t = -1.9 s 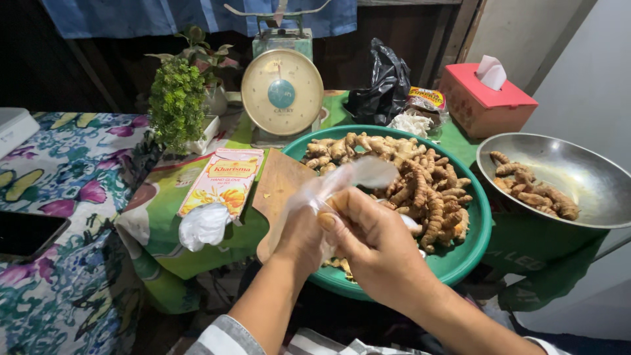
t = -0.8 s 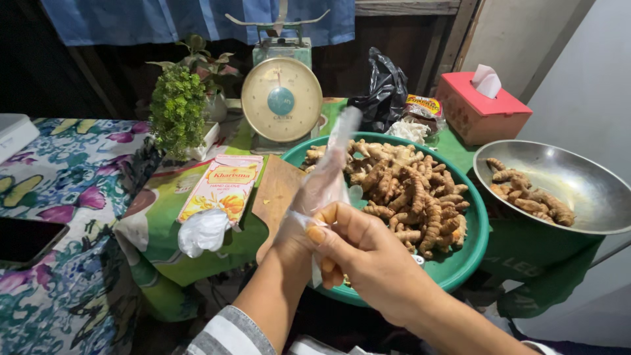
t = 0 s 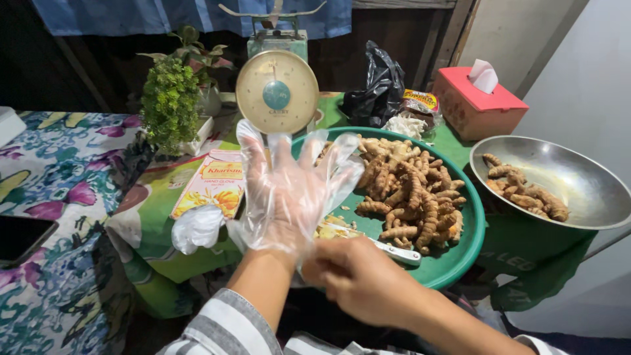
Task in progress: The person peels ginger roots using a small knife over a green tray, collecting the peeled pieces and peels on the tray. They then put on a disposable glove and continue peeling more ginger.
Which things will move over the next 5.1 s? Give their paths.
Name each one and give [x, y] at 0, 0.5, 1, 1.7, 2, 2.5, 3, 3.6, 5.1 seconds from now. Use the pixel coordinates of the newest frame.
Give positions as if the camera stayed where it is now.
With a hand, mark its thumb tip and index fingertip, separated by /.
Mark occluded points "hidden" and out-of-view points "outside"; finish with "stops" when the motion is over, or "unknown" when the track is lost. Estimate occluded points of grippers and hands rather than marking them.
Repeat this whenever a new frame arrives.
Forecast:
shallow steel bowl: [553, 181] [553, 181] [553, 181] [553, 181] [553, 181] [553, 181] [561, 175] [431, 130] [514, 159]
small heap of ginger roots: [523, 190] [523, 190] [523, 190] [523, 190] [523, 190] [523, 190] [531, 186] [417, 160] hidden
left hand: [241, 135]/[295, 114] [282, 153]/[307, 153] [335, 166]/[374, 168] [296, 141]/[339, 115] [336, 142]/[366, 131] [374, 190]/[382, 193] [321, 158]/[334, 150] [327, 159]/[338, 159] [355, 156]/[353, 147]
right hand: [315, 271]/[314, 274] [316, 279]/[320, 258] [282, 252]/[265, 242] [332, 257]/[326, 261] [349, 263]/[338, 260] [504, 190]/[508, 179] [562, 210]/[551, 206] [448, 186]/[438, 188] [510, 188]/[499, 185]

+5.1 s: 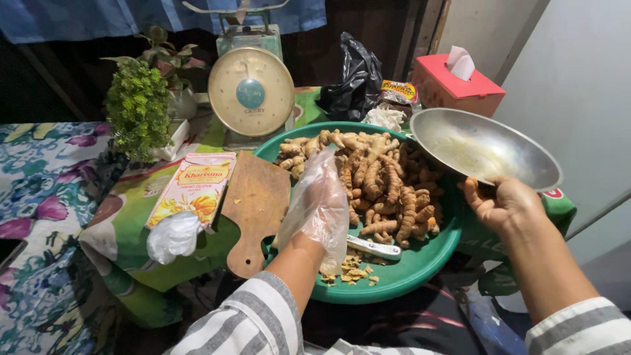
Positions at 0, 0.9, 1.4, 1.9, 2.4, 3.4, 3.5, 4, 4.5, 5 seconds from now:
shallow steel bowl: [485, 150] [489, 167] stops
small white-handled knife: [363, 246] [363, 246] [363, 246] [354, 244] [345, 243] [316, 218] [315, 218] [315, 216] [359, 258] [357, 236]
small ginger piece: hidden hidden hidden [333, 218] [310, 223] [314, 224] [316, 224] [318, 222] [326, 220] [325, 218]
left hand: [327, 156]/[326, 145] [271, 168]/[283, 180] [267, 193]/[292, 194] [322, 216]/[329, 209] [299, 211]/[306, 208] [301, 216]/[303, 216] [301, 217]/[306, 216] [298, 220]/[308, 218] [307, 216]/[318, 210] [312, 218]/[316, 205]
right hand: [486, 177]/[476, 174] [443, 169]/[442, 173] [342, 216]/[354, 187] [337, 212]/[335, 214] [345, 250]/[341, 225] [330, 242]/[325, 208] [332, 245]/[325, 212] [325, 238]/[320, 219] [337, 228]/[326, 216] [322, 231]/[322, 222]

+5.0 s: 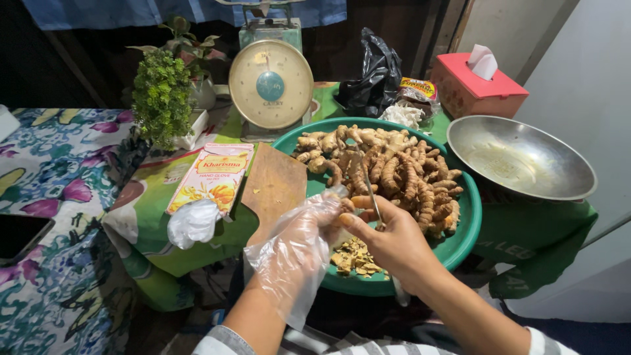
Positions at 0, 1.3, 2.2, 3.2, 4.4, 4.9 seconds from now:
small white-handled knife: [380, 223] [380, 192] [375, 212] [335, 203] stops
small ginger piece: [346, 205] [358, 188] [343, 200] [334, 202] stops
left hand: [333, 204]/[337, 192] [341, 198]/[345, 193] [333, 198]/[332, 185] [317, 200]/[326, 192] [322, 202]/[327, 194] [328, 202]/[338, 194]
right hand: [344, 217]/[343, 209] [351, 199]/[351, 197] [375, 192]/[358, 180] [348, 225]/[338, 198] [344, 226]/[341, 203] [347, 217]/[341, 214]

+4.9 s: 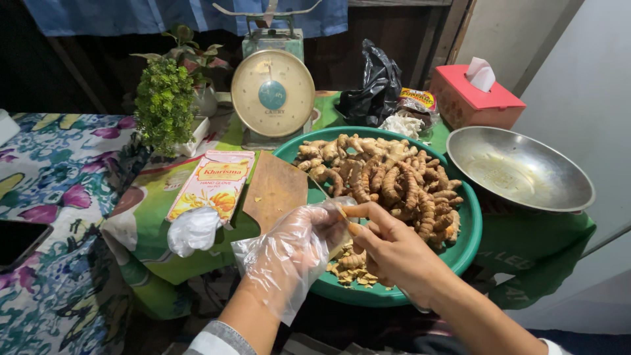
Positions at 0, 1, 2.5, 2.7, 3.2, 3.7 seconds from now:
small white-handled knife: [341, 212] [383, 234] [383, 258] stops
left hand: [330, 211]/[340, 204] [337, 213]/[344, 207] [331, 206]/[335, 200] [336, 204]/[345, 200] [337, 188]/[372, 189] [333, 202]/[317, 161]
right hand: [350, 227]/[343, 223] [377, 213]/[364, 209] [360, 202]/[362, 191] [343, 212]/[339, 207] [387, 176]/[381, 173] [379, 145]/[372, 145]

